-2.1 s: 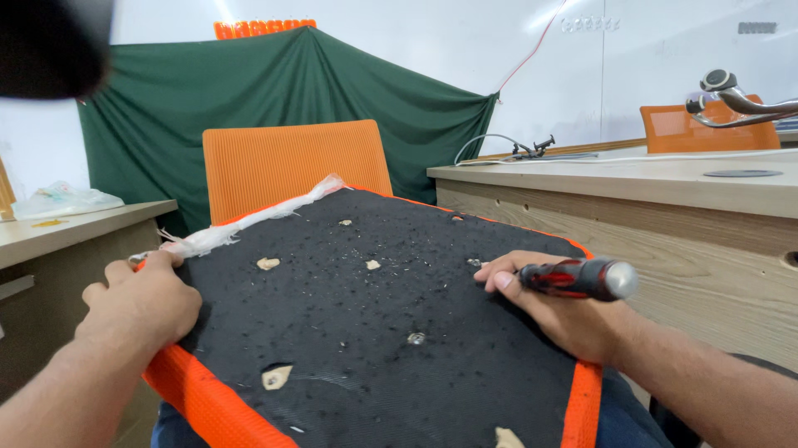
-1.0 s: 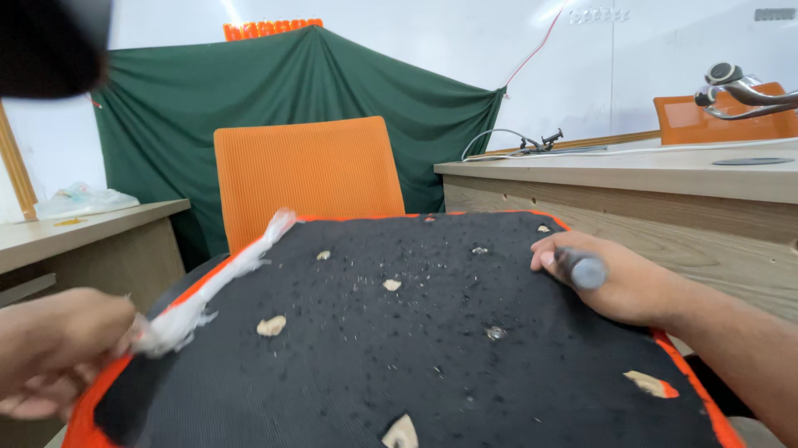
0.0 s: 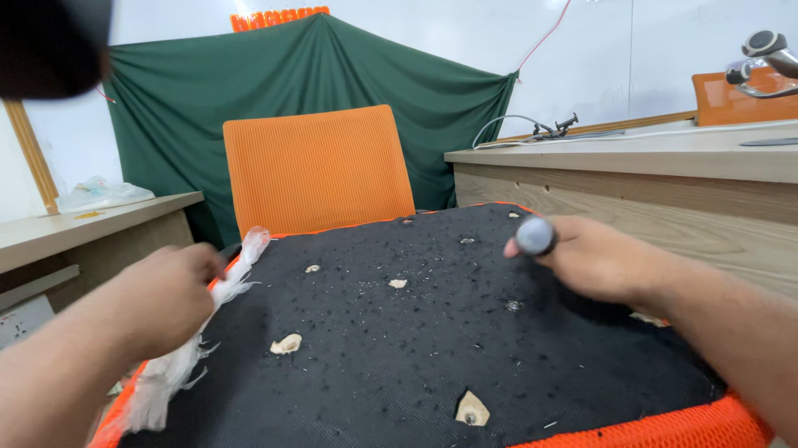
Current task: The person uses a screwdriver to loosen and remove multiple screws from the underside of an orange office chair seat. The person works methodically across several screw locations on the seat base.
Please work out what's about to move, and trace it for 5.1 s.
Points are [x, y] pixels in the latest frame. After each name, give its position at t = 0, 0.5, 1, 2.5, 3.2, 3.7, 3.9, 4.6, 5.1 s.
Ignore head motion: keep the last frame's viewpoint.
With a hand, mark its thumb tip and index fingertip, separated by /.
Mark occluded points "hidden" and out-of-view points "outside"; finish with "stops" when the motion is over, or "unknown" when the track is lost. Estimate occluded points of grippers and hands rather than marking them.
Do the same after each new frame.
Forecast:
red and black screwdriver: [535, 236] [420, 359] [411, 351] [453, 206] [423, 211] [348, 224] [322, 234] [290, 235] [275, 238]
left hand: [197, 293]/[223, 271] [322, 317]/[338, 307] [335, 324]/[305, 341] [251, 381]/[252, 380] [303, 326]/[297, 346] [301, 347]/[293, 338] [311, 341]/[287, 339] [304, 334]/[274, 346] [306, 334]/[286, 335]
right hand: [530, 252]/[521, 262] [455, 320]/[445, 319] [438, 315]/[437, 307] [413, 243]/[396, 275] [379, 249]/[369, 286] [299, 279]/[315, 308] [281, 298]/[303, 321] [264, 307]/[276, 302] [280, 311]/[293, 312]

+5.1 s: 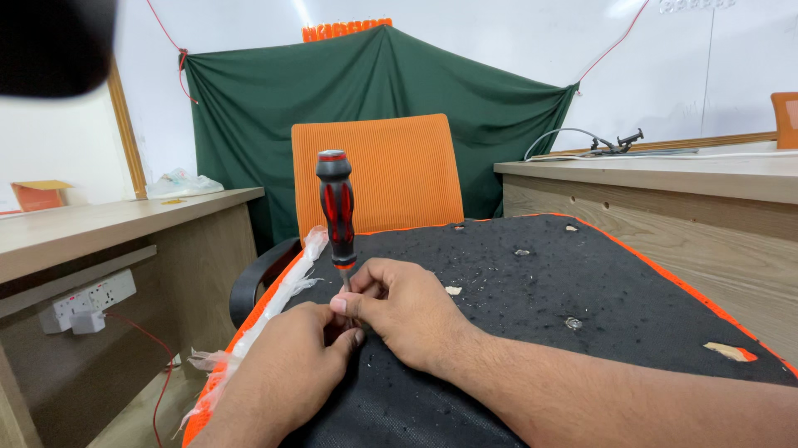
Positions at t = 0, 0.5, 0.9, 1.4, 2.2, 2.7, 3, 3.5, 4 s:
red and black screwdriver: [340, 236] [324, 236] [325, 239] [321, 237] [358, 235] stops
left hand: [362, 329]/[342, 328] [360, 331]/[340, 334] [361, 325]/[337, 344] [356, 304]/[354, 298] [365, 294]/[358, 306] [364, 302]/[357, 309] [366, 305]/[359, 310] [367, 308]/[356, 313] [371, 316]/[344, 327]
right hand: [341, 304]/[352, 307] [343, 300]/[334, 304] [345, 309]/[340, 308] [351, 298]/[341, 277] [356, 282]/[352, 290] [357, 287]/[353, 296] [359, 281]/[351, 287] [359, 286]/[353, 285] [362, 284]/[352, 292]

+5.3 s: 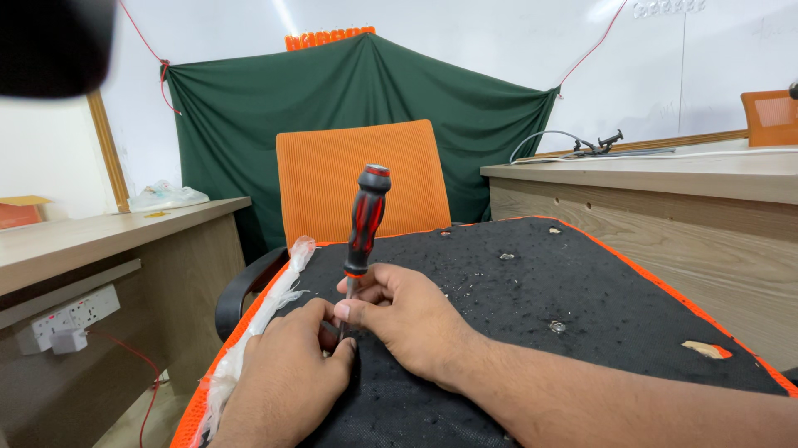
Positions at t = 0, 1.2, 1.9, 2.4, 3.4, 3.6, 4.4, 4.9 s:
red and black screwdriver: [360, 246] [335, 248] [413, 226] [436, 239] [521, 205] [545, 200] [535, 200] [539, 207]
left hand: [352, 342]/[337, 329] [357, 337]/[335, 319] [352, 345]/[340, 324] [348, 334]/[337, 332] [386, 338]/[393, 328] [542, 334]/[523, 324] [552, 315]/[532, 315] [555, 314]/[533, 314]
right hand: [341, 307]/[341, 296] [340, 315]/[341, 296] [400, 276]/[394, 278] [438, 296]/[436, 297] [542, 229]/[527, 248] [563, 212]/[542, 229] [553, 196]/[530, 214] [559, 204]/[526, 220]

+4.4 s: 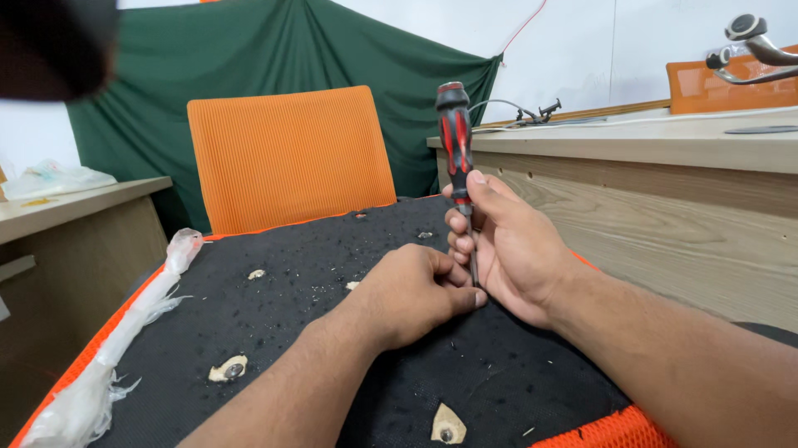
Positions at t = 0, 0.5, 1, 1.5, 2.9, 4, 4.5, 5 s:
red and black screwdriver: [461, 180] [465, 189] [472, 187] [479, 186] [484, 181] [469, 189] [481, 189] [463, 190]
left hand: [479, 303]/[461, 304] [482, 302]/[462, 303] [480, 305]/[467, 294] [485, 304]/[467, 301] [492, 284]/[469, 288] [490, 306]/[460, 313] [480, 307]/[449, 301] [475, 310]/[454, 302]
right hand: [478, 176]/[456, 196] [485, 185]/[453, 202] [498, 160]/[456, 206] [503, 117]/[461, 173] [478, 181]/[470, 180] [466, 248]/[459, 237] [466, 257]/[448, 246] [470, 251]/[447, 250]

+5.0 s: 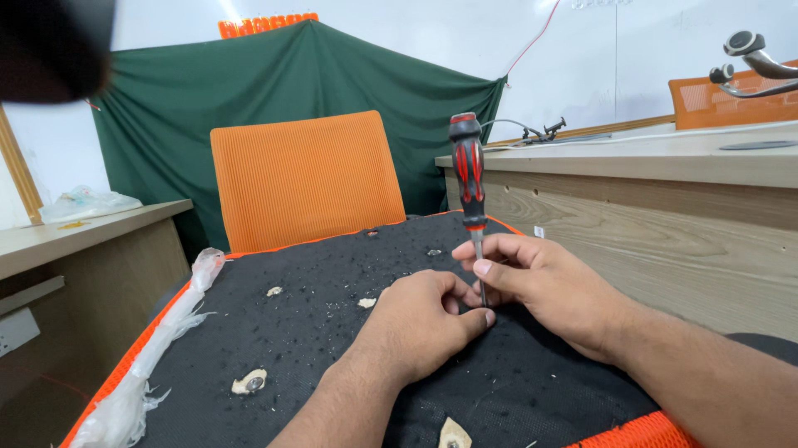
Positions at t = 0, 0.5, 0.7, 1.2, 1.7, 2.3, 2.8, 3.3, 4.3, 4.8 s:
red and black screwdriver: [473, 205] [489, 205] [492, 204] [478, 206] [474, 204] [491, 203] [489, 204] [491, 204] [462, 200] [485, 205]
left hand: [485, 325]/[465, 317] [487, 319]/[463, 318] [488, 318]/[464, 314] [488, 324]/[457, 318] [485, 318]/[461, 317] [487, 321]/[464, 314] [489, 327]/[471, 315] [490, 323]/[471, 314] [508, 314]/[467, 305] [491, 323]/[462, 314]
right hand: [480, 265]/[457, 264] [474, 280]/[462, 272] [474, 273]/[476, 264] [479, 269]/[468, 260] [483, 264]/[473, 259] [486, 260]/[477, 255] [479, 269]/[466, 255] [485, 259]/[471, 258] [468, 264]/[461, 262] [482, 256]/[461, 253]

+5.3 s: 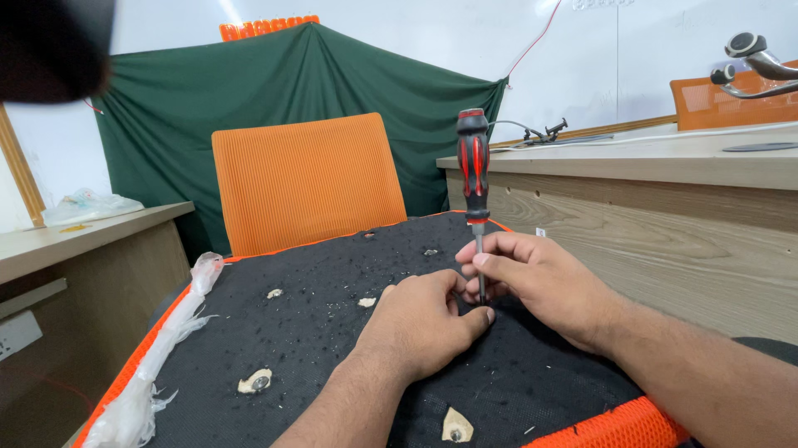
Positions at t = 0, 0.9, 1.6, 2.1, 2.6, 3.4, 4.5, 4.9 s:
left hand: [489, 319]/[460, 311] [487, 325]/[461, 312] [478, 322]/[465, 317] [474, 313]/[462, 319] [488, 318]/[463, 311] stops
right hand: [477, 256]/[460, 261] [470, 276]/[461, 263] [474, 270]/[468, 254] [474, 266]/[458, 258] [480, 263]/[464, 259] [481, 261]/[471, 262] [478, 265]/[463, 252] [476, 267]/[470, 255]

